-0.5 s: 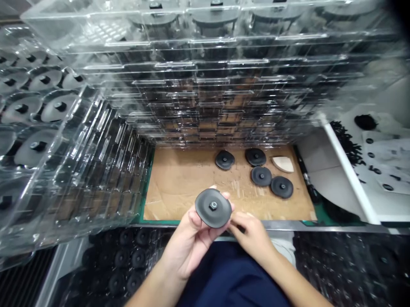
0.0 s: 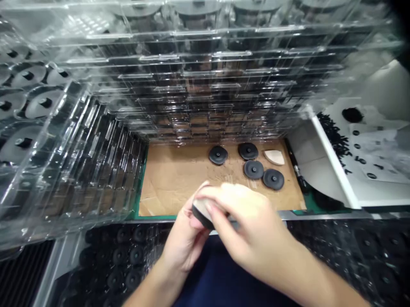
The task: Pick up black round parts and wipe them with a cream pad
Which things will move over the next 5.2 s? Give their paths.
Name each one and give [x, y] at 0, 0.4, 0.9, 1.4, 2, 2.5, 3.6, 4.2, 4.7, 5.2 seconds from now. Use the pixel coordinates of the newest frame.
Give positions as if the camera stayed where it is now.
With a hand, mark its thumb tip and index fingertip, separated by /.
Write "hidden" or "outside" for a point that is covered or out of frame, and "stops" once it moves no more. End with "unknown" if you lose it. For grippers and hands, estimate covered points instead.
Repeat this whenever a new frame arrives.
black round plastic part: [203, 215] [217, 219] [217, 225] [218, 216] [211, 198] [205, 206] [214, 214] [219, 224] [220, 228] [214, 221]
cream triangular pad: [202, 207] [220, 201] [242, 218] [226, 213] [243, 190] [214, 225] [236, 217] [241, 216] [234, 212] [213, 201]
left hand: [207, 215]/[208, 186] [212, 227]/[221, 190] [204, 237]/[219, 198] [215, 229]/[218, 192] [211, 208]/[203, 182] [209, 220]/[201, 184] [215, 225]/[213, 190] [202, 231]/[225, 203] [226, 233]/[232, 205] [219, 228]/[215, 191]
right hand: [204, 211]/[189, 208] [243, 216]/[220, 211] [242, 212]/[235, 207] [240, 223]/[216, 211] [241, 191]/[232, 180] [219, 218]/[203, 213] [242, 219]/[225, 212] [241, 205]/[232, 202] [238, 212]/[214, 222] [234, 220]/[212, 211]

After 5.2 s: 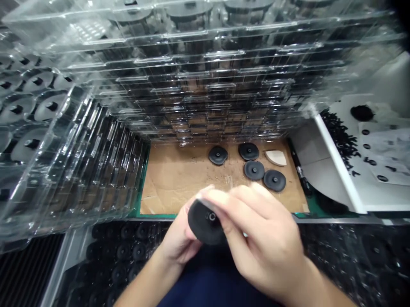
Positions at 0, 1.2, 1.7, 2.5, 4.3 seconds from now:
black round plastic part: [208, 220] [203, 219] [198, 209] [206, 203] [213, 227]
cream triangular pad: [205, 200] [194, 198] [244, 206] [208, 217] [195, 203]
left hand: [212, 227]/[211, 190] [212, 215]/[213, 190] [203, 222]/[195, 183] [210, 219]/[199, 183] [207, 235]/[221, 204]
right hand: [225, 220]/[204, 210] [205, 216]/[189, 205] [247, 199]/[240, 188] [233, 228]/[213, 226] [223, 203]/[200, 203]

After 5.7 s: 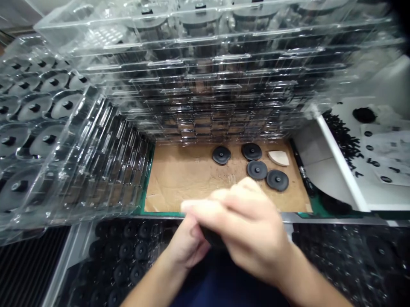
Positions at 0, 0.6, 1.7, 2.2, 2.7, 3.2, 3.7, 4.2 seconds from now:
black round plastic part: hidden [208, 209] [215, 205] [212, 208] [203, 201] [208, 212] [211, 209] hidden
cream triangular pad: [188, 206] [241, 189] [196, 220] [239, 208] [222, 223] [209, 205] [227, 221] [191, 218]
right hand: [219, 210]/[198, 211] [237, 192]/[228, 183] [216, 212]/[197, 218] [238, 199]/[231, 198] [224, 216]/[211, 214] [231, 215]/[213, 197] [234, 223]/[214, 216] [211, 207]/[194, 215]

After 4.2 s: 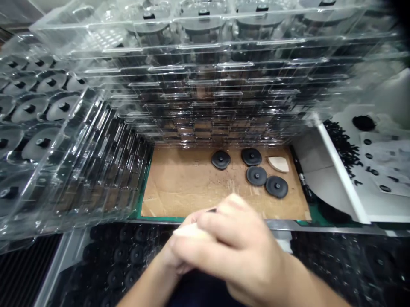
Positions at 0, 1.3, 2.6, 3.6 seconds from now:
black round plastic part: hidden [208, 220] [254, 244] [263, 231]
cream triangular pad: [188, 231] hidden [218, 190] [218, 190]
right hand: [209, 219]/[191, 226] [241, 232]/[234, 219] [282, 259]/[281, 258] [280, 240]/[284, 234]

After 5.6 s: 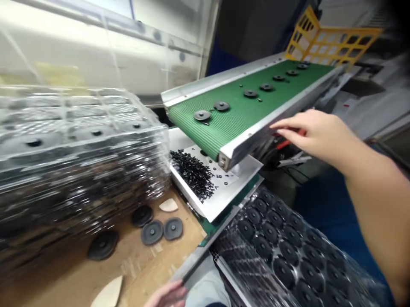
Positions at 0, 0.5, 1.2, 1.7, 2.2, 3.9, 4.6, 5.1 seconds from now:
cream triangular pad: [108, 294] [108, 294] [108, 294] [108, 294] outside hidden outside outside
black round plastic part: [202, 115] [198, 113] hidden hidden outside outside outside outside
right hand: [278, 133]/[271, 130] [191, 113]/[189, 99] unknown

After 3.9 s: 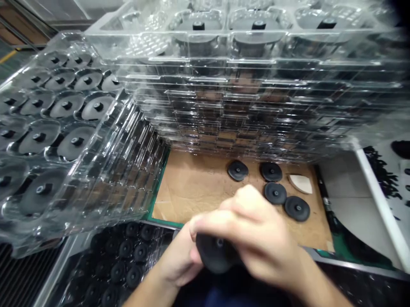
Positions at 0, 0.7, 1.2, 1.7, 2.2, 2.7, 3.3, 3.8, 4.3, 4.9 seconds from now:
cream triangular pad: [194, 224] [206, 236] [213, 220] [219, 206] [250, 208] [209, 232] [246, 212] [249, 202] [241, 230] [250, 230]
black round plastic part: [218, 247] [225, 245] [224, 254] [221, 232] [218, 214] [223, 219] [210, 208] [216, 203] [213, 205] [202, 193]
left hand: [207, 249]/[229, 213] [222, 243]/[236, 219] [225, 252]/[233, 230] unknown
right hand: [228, 220]/[206, 222] [247, 230]/[224, 225] [236, 244]/[210, 246] [242, 222]/[220, 219] [248, 211]/[240, 201] [233, 242]/[213, 226] [251, 213]/[239, 205] [247, 209]/[238, 197] [243, 222]/[233, 222] [247, 222]/[239, 224]

